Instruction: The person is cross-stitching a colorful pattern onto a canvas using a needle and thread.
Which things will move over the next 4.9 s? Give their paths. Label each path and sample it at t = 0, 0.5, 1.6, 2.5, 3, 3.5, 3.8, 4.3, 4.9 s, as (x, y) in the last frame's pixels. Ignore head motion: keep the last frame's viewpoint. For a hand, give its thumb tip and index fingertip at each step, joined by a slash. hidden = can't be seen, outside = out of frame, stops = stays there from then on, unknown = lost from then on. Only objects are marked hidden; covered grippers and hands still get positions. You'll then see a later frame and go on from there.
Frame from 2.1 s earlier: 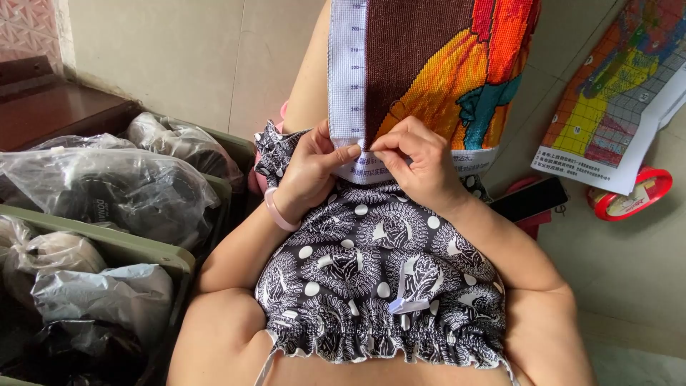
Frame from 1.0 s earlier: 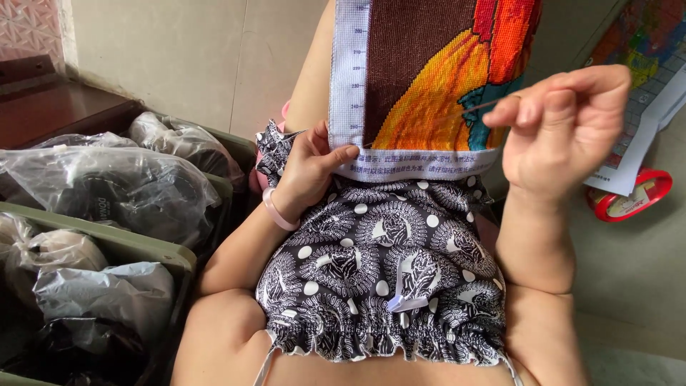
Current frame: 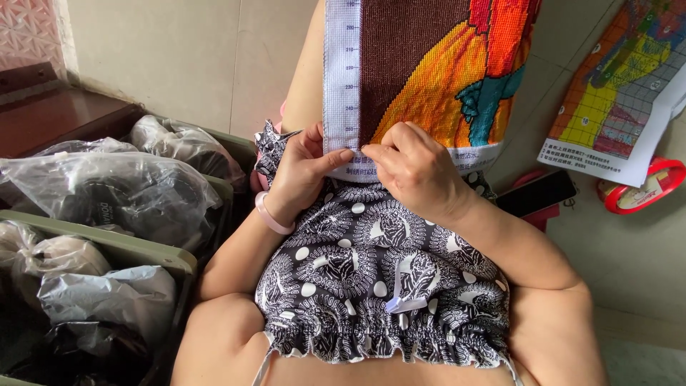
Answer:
needle with brown thread: (359, 151) (359, 151) (543, 134) (359, 146) (360, 148) (359, 150) (359, 145) (371, 136) (371, 147)
left hand: (357, 152)/(342, 140) (352, 145)/(342, 131) (347, 150)/(346, 128) (354, 144)/(342, 130) (354, 142)/(344, 130) (354, 146)/(344, 125) (357, 149)/(344, 132) (354, 148)/(339, 140) (350, 144)/(333, 140)
right hand: (381, 147)/(368, 152) (375, 147)/(367, 150) (505, 141)/(518, 126) (381, 143)/(370, 145) (375, 145)/(370, 148) (374, 149)/(365, 149) (370, 146)/(365, 142) (400, 111)/(398, 114) (387, 137)/(381, 144)

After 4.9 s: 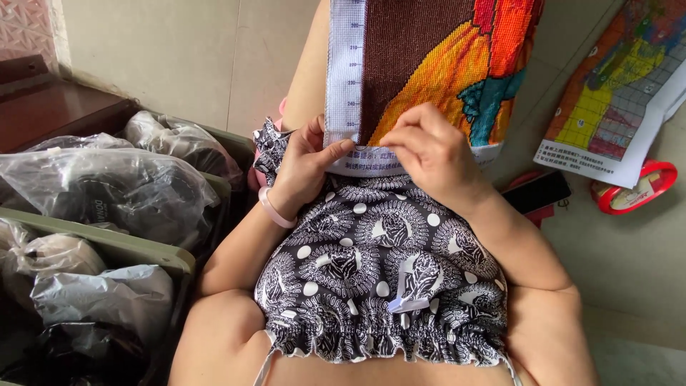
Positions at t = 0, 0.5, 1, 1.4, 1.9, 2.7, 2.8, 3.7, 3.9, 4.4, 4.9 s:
colorful cross-stitch canvas: (426, 77) (428, 80) (427, 79) (425, 80) (427, 81) (426, 91) (424, 91) (463, 73) (458, 76) (449, 85) (435, 82)
needle with brown thread: (375, 146) (362, 146) (362, 146) (360, 147) (360, 151) (356, 148) (356, 148) hidden hidden (429, 145) hidden
left hand: (354, 143)/(337, 138) (358, 146)/(338, 141) (358, 143)/(337, 140) (358, 145)/(337, 142) (353, 147)/(338, 137) (351, 146)/(344, 123) (349, 145)/(341, 125) (363, 164)/(360, 140) (360, 163)/(355, 139) (357, 155)/(345, 138) (340, 150)/(335, 128)
right hand: (391, 137)/(386, 143) (389, 143)/(372, 146) (387, 144)/(374, 146) (386, 145)/(373, 147) (376, 147)/(369, 149) (373, 143)/(364, 146) (373, 144)/(363, 147) (357, 152)/(356, 156) (358, 152)/(354, 156) (443, 142)/(448, 142) (471, 134)/(470, 131)

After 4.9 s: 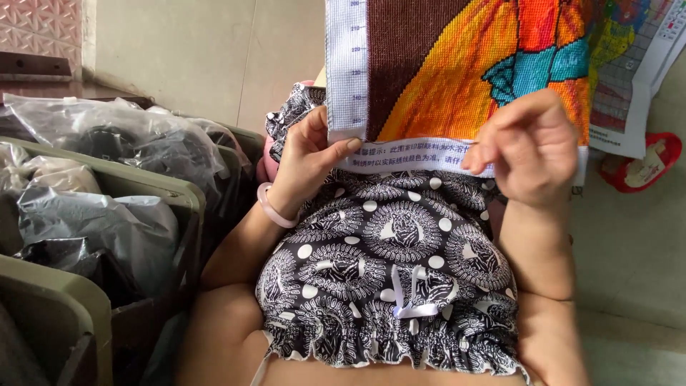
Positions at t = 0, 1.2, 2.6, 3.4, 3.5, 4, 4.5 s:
colorful cross-stitch canvas: (457, 73) (438, 79) (425, 61) (431, 61) stops
left hand: (356, 149)/(349, 126) (362, 135)/(345, 133) (356, 125)/(345, 113) stops
right hand: (501, 127)/(501, 124) (380, 130)/(372, 132) (378, 130)/(369, 132) stops

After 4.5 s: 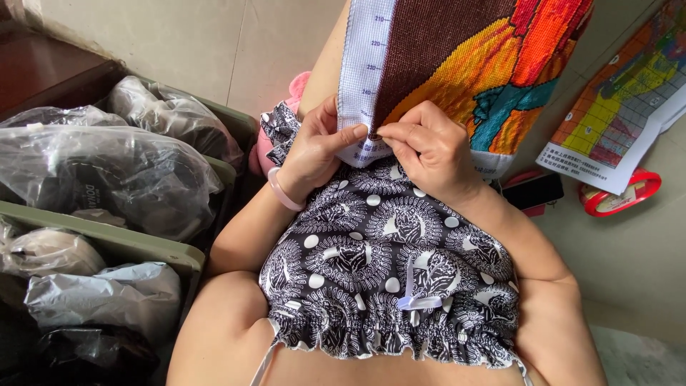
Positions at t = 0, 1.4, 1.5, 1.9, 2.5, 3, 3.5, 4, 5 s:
left hand: (369, 126)/(358, 110) (371, 133)/(365, 111) (370, 136)/(363, 113) (367, 142)/(351, 131) (360, 139)/(347, 126) (364, 128)/(344, 123) (362, 130)/(342, 125) (365, 129)/(345, 124) (369, 129)/(352, 118)
right hand: (388, 131)/(380, 135) (382, 136)/(378, 137) (381, 137)/(376, 136) (375, 132)/(372, 139) (543, 64)/(551, 51) (394, 133)/(382, 134) (392, 133)/(374, 132) (391, 130)/(381, 135) (367, 130)/(358, 132)

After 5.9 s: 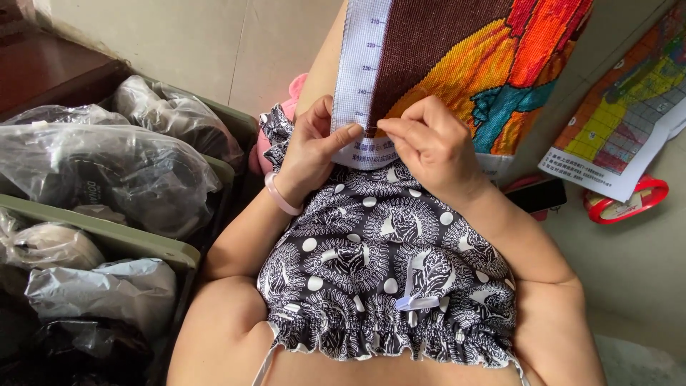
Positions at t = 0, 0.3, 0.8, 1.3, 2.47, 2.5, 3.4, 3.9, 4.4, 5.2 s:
right hand: (397, 124)/(383, 125) (392, 129)/(375, 129) (389, 123)/(379, 128) (389, 129)/(378, 134) (400, 124)/(394, 130) (397, 126)/(390, 133) (393, 124)/(380, 130) (387, 128)/(378, 132) (364, 128)/(354, 134) (396, 118)/(384, 119)

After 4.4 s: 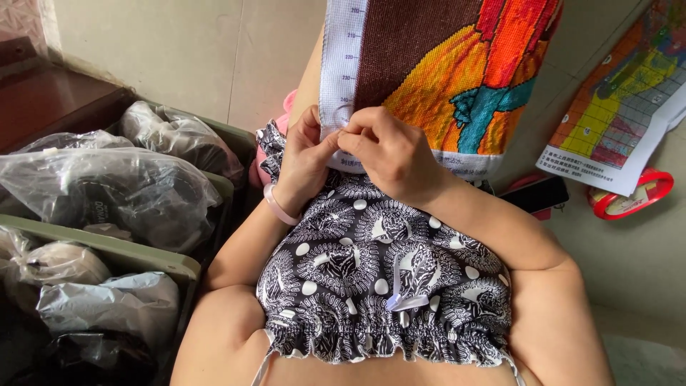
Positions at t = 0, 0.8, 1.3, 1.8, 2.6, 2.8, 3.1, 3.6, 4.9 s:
right hand: (347, 132)/(338, 137) (380, 121)/(368, 123) (382, 131)/(365, 133) (378, 130)/(357, 129) (378, 133)/(366, 137) (376, 133)/(365, 136) (365, 134)/(356, 129) (485, 97)/(483, 78) (380, 129)/(369, 134)

